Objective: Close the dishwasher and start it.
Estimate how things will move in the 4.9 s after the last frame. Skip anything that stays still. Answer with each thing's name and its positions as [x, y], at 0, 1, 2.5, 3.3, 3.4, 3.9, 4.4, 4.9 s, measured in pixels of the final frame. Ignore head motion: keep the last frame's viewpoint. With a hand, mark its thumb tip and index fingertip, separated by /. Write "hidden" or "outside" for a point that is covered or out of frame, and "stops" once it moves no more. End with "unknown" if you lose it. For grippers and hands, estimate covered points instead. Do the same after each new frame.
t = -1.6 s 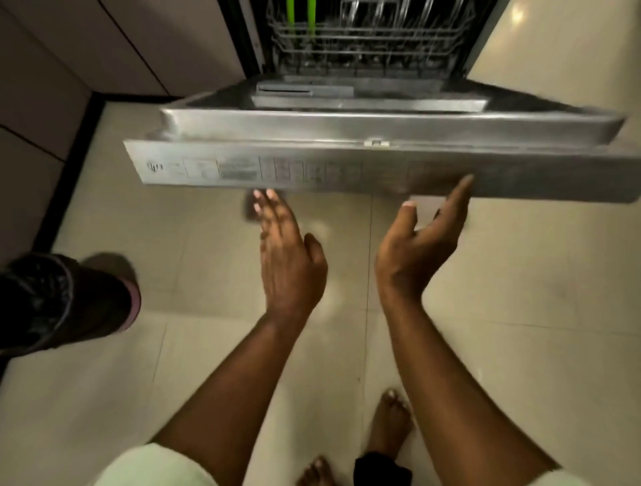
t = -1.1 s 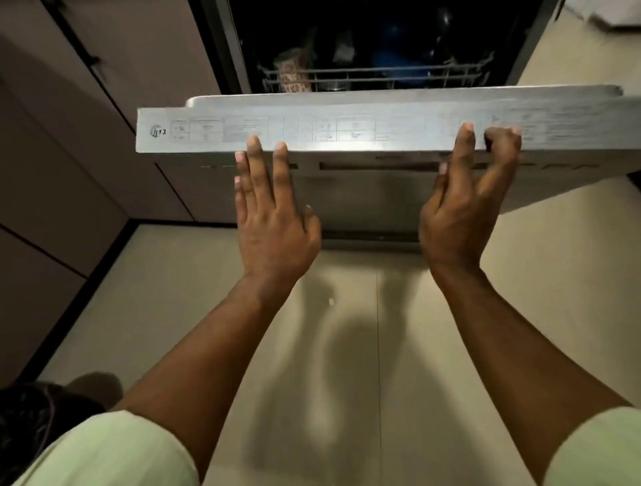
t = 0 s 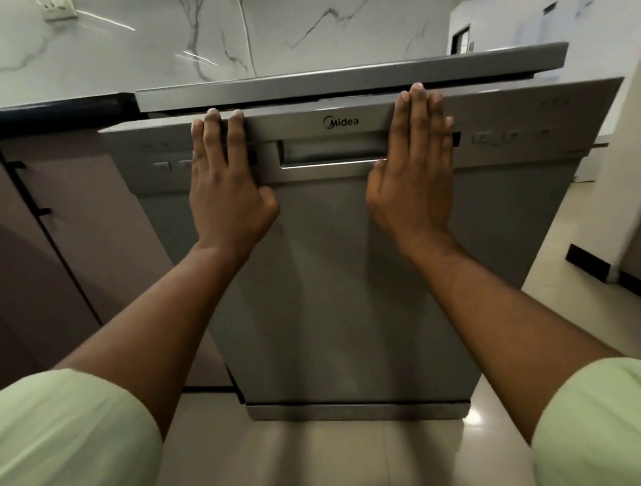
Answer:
left hand: [255, 186]/[229, 111] [283, 235]/[265, 185] [234, 207]/[181, 141] [228, 210]/[187, 153] [229, 209]/[187, 153] [229, 207]/[186, 153] [230, 207]/[187, 153] [232, 215]/[192, 159]
right hand: [389, 155]/[416, 90] [358, 215]/[379, 175] [247, 217]/[239, 189] [246, 212]/[230, 175] [250, 220]/[235, 182] [246, 210]/[230, 174] stops

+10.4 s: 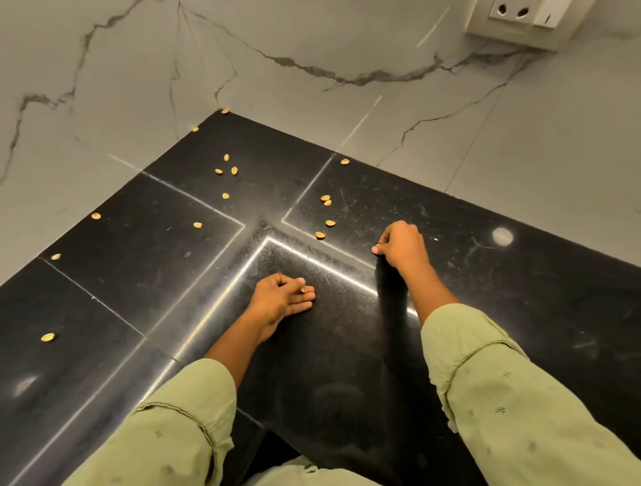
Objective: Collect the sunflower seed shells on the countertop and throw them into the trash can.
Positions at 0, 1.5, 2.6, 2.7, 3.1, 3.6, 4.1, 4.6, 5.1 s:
left hand: [303, 281]/[300, 286] [324, 226]/[317, 219] [316, 194]/[315, 186] [319, 194]/[321, 187] [319, 198]/[323, 198] [299, 195]/[318, 196] [294, 185]/[310, 191] [290, 195]/[304, 201] [195, 258]/[225, 256]
right hand: [374, 251]/[381, 250] [322, 220]/[329, 216] [319, 202]/[334, 197] [320, 201]/[332, 194] [323, 201]/[329, 201] [345, 197]/[336, 203] [340, 161]/[348, 151] [323, 185]/[325, 192] [251, 215]/[243, 238]

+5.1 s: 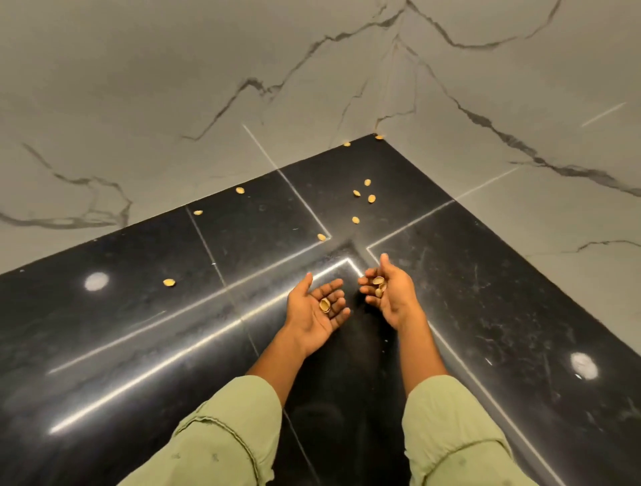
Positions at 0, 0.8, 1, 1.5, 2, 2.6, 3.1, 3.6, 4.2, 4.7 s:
sunflower seed shell: [356, 219] [356, 219] [356, 219] [356, 219] [356, 219] [356, 219] [356, 219] [356, 219] [364, 218] [371, 217]
left hand: [315, 274]/[343, 286] [264, 280]/[273, 288] [264, 280]/[272, 289] [235, 278]/[258, 278] [142, 287]/[152, 292] [166, 280]/[167, 290] [232, 266]/[239, 269] [312, 230]/[331, 237] [314, 230]/[335, 233] [322, 228]/[335, 229]
right hand: [382, 256]/[365, 275] [317, 235]/[325, 237] [321, 239]/[326, 239] [283, 269]/[274, 272] [217, 253]/[206, 282] [224, 268]/[216, 289] [278, 256]/[273, 267] [358, 221]/[366, 220] [346, 220]/[355, 223] [372, 216]/[367, 217]

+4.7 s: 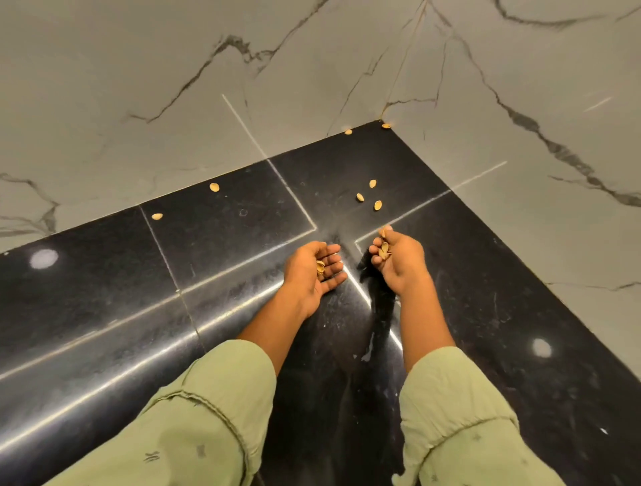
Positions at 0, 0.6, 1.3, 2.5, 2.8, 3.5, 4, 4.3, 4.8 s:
sunflower seed shell: [360, 197] [360, 197] [340, 196] hidden hidden hidden hidden hidden hidden
sunflower seed shell: [373, 183] [373, 183] [373, 183] [373, 183] [373, 183] [359, 181] hidden hidden hidden
left hand: [324, 247]/[342, 250] [372, 191]/[359, 184] [353, 204]/[332, 179] [351, 156]/[343, 155] [341, 159]/[344, 160] [339, 155]/[344, 159] [339, 155]/[345, 159] [332, 148]/[339, 153] [353, 131]/[350, 129]
right hand: [385, 232]/[381, 235] [386, 196]/[392, 197] [376, 201]/[387, 197] [366, 181]/[377, 181] [365, 182]/[377, 175] [364, 178]/[367, 168] [355, 183]/[361, 186] [381, 170]/[387, 174] [394, 135]/[386, 138]

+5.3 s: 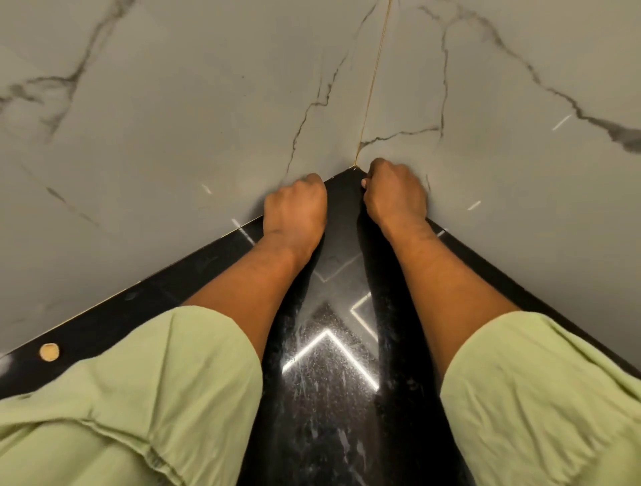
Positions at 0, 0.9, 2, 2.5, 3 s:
left hand: [313, 190]/[307, 186] [321, 206]/[309, 209] [6, 472]/[39, 483] outside outside
right hand: [370, 175]/[376, 176] [385, 202]/[388, 215] [123, 384]/[135, 356] [4, 373]/[38, 324] [25, 352]/[69, 334]

